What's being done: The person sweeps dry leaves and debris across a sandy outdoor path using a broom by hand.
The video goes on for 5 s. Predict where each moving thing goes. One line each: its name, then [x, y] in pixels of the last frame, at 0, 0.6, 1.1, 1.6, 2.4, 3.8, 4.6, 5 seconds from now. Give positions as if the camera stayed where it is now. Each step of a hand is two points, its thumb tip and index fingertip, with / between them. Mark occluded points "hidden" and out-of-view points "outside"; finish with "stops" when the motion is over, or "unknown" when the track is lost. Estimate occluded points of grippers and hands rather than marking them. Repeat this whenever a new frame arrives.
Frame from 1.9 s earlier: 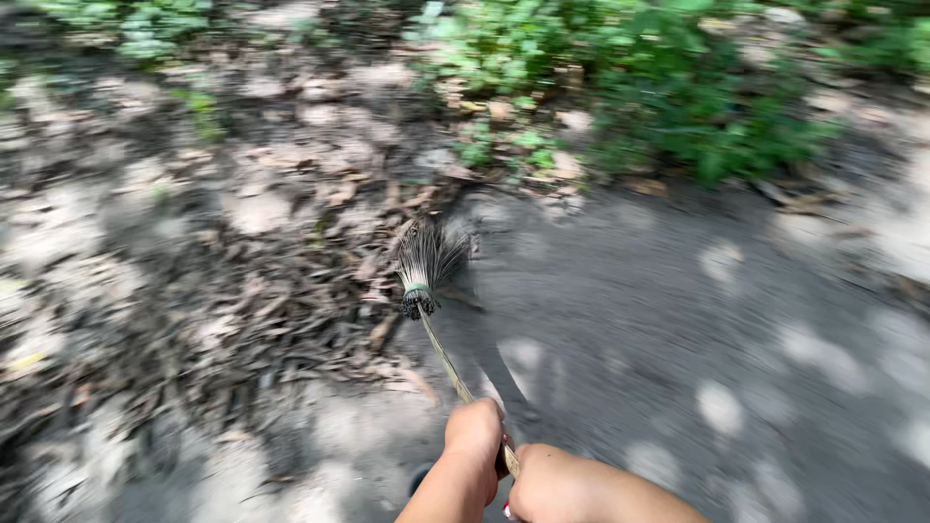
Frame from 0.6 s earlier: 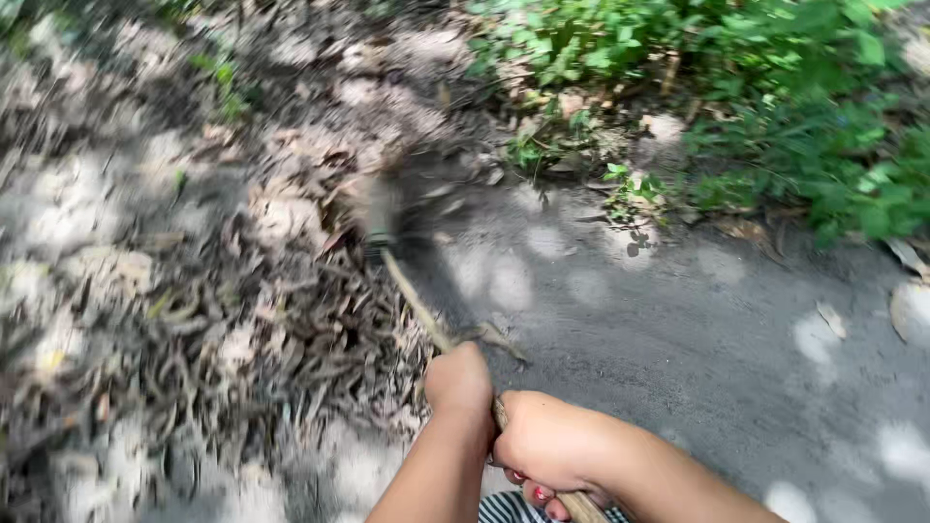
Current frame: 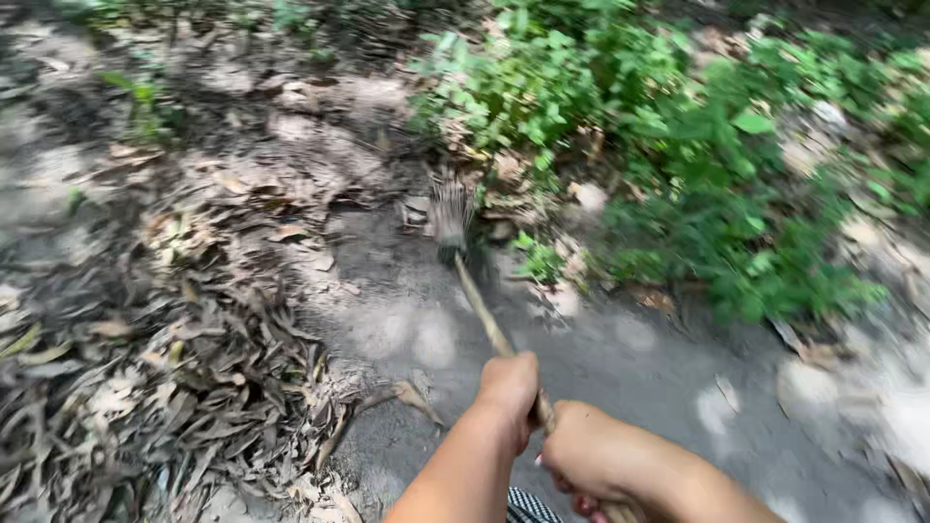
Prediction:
stick broom with wooden handle: [481, 309] [329, 298] [310, 395] [140, 485] outside outside outside outside
pile of dry leaves: [174, 370] [127, 368] [53, 433] outside outside outside outside outside
left hand: [529, 366]/[536, 374] [417, 345]/[429, 350] [392, 429]/[407, 437] outside outside outside outside outside
right hand: [548, 461]/[527, 450] [462, 439]/[462, 439] outside outside outside outside outside outside

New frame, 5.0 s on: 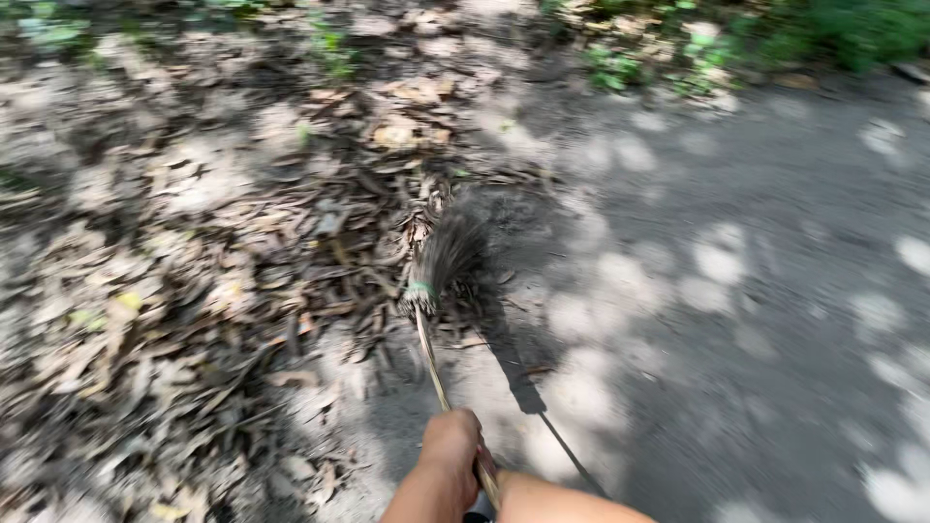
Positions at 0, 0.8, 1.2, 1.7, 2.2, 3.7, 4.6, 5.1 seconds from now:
stick broom with wooden handle: [432, 363] [617, 238] [480, 274] [439, 167] [542, 179] [372, 114] outside [318, 59]
pile of dry leaves: [247, 283] [400, 139] [400, 139] [274, 177] [335, 122] [181, 74] [164, 80] [164, 80]
left hand: [470, 416]/[479, 419] [645, 314]/[640, 319] [519, 323]/[520, 331] [495, 227]/[507, 244] [574, 236]/[579, 242] [409, 160]/[419, 169] [550, 35]/[553, 40] [357, 87]/[364, 97]
right hand: [484, 499]/[486, 495] [622, 408]/[633, 409] [520, 398]/[522, 397] [509, 330]/[511, 329] [596, 262]/[596, 266] [417, 150]/[425, 157] [522, 43]/[529, 59] [354, 85]/[357, 91]

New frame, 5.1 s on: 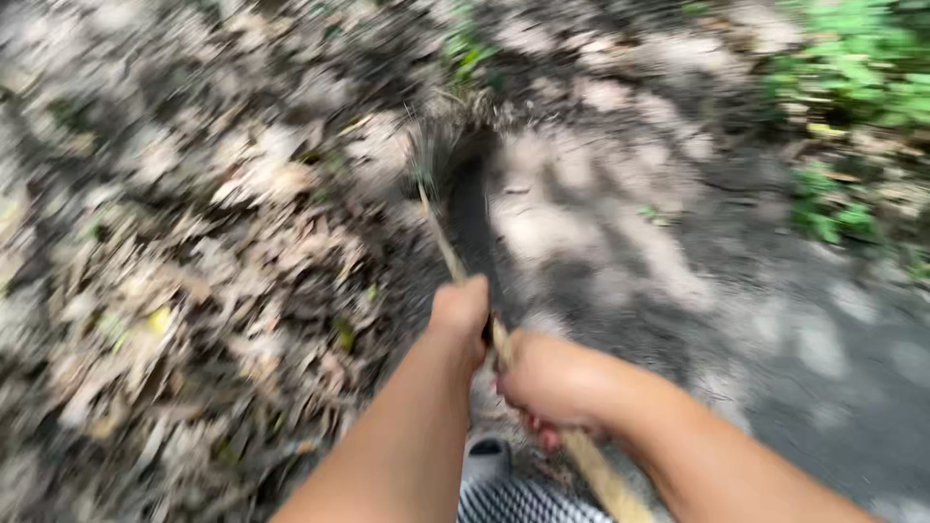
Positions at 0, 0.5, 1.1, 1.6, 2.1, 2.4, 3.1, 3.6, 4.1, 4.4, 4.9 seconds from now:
stick broom with wooden handle: [450, 259] [488, 239] [380, 352] outside outside outside outside outside outside outside outside
pile of dry leaves: [218, 305] [218, 305] [123, 429] outside outside outside outside outside outside outside outside
left hand: [489, 281]/[493, 291] [538, 299]/[550, 312] [453, 407]/[465, 412] outside outside outside outside outside outside outside outside
right hand: [504, 385]/[504, 385] [577, 429]/[570, 420] outside outside outside outside outside outside outside outside outside

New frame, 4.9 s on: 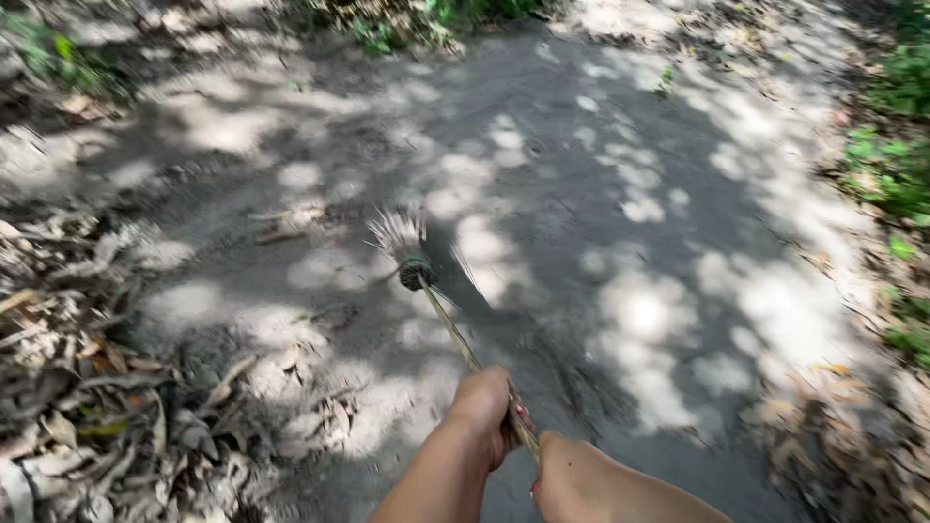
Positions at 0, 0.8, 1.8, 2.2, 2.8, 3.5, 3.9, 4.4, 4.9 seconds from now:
stick broom with wooden handle: [453, 331] outside outside outside outside hidden outside outside outside
pile of dry leaves: [87, 378] outside outside outside outside hidden outside hidden outside
left hand: [503, 383]/[508, 389] outside outside outside outside unknown
right hand: [529, 467]/[528, 458] outside outside unknown

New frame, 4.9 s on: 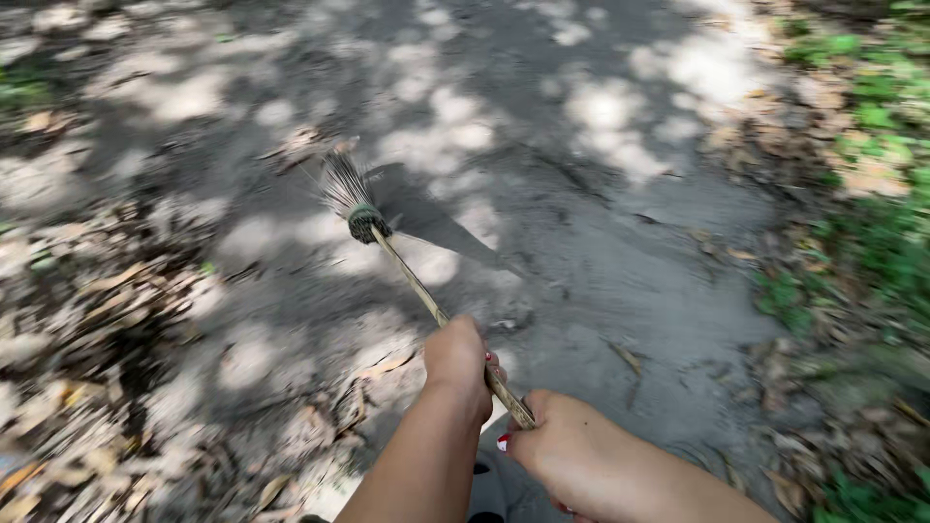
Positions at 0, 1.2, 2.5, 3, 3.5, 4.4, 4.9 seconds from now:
stick broom with wooden handle: [420, 289] outside [146, 315] outside [312, 90] [15, 187] [185, 67]
pile of dry leaves: [87, 349] outside outside outside outside outside outside
left hand: [473, 326]/[473, 336] outside [228, 348]/[241, 352] [46, 322]/[65, 326] [364, 129]/[366, 134] [117, 202]/[143, 219] [251, 104]/[257, 111]
right hand: [509, 448]/[511, 449] outside [240, 440]/[246, 437] [101, 415]/[108, 408] [363, 170]/[371, 180] [145, 187]/[153, 186] [279, 136]/[283, 141]

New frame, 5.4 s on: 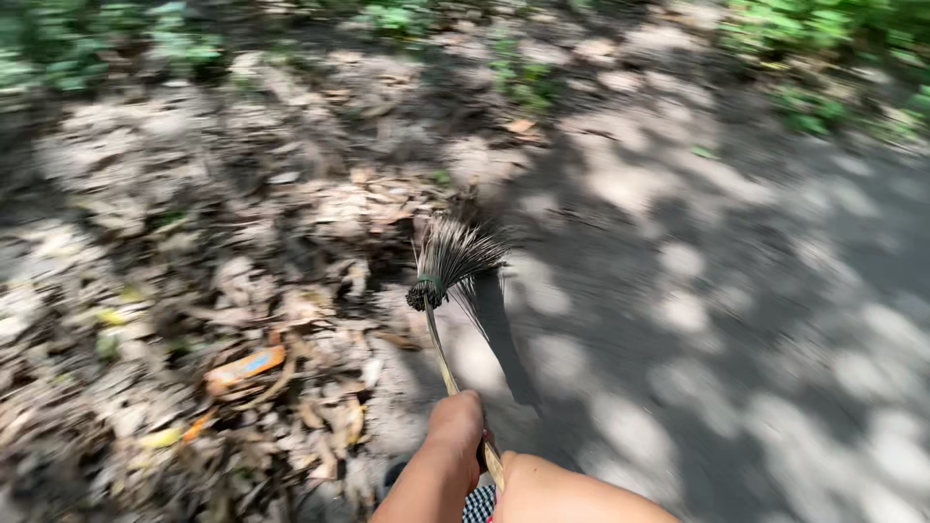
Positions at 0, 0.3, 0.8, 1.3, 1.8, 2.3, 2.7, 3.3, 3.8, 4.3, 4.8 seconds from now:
stick broom with wooden handle: [437, 347] [310, 284] [522, 203] [591, 285] [361, 323] [419, 272] [424, 86] [485, 111] [617, 230] [536, 35] [535, 130]
pile of dry leaves: [203, 320] [106, 308] [303, 173] [303, 173] [239, 338] [257, 265] [304, 154] [379, 118] [411, 171] [415, 119] [367, 152]
left hand: [475, 404]/[484, 411] [363, 328]/[376, 334] [560, 277]/[561, 285] [641, 333]/[644, 340] [444, 327]/[459, 337] [481, 282]/[492, 283] [457, 109]/[463, 113] [502, 119]/[513, 121] [619, 194]/[611, 200] [564, 45]/[573, 45] [548, 108]/[552, 134]
right hand: [524, 499]/[520, 488] [389, 421]/[390, 414] [562, 352]/[575, 388] [669, 416]/[666, 415] [539, 402]/[551, 404] [568, 286]/[573, 298] [520, 110]/[535, 106] [587, 77]/[602, 71] [671, 144]/[677, 138] [639, 11]/[650, 3] [624, 79]/[635, 65]

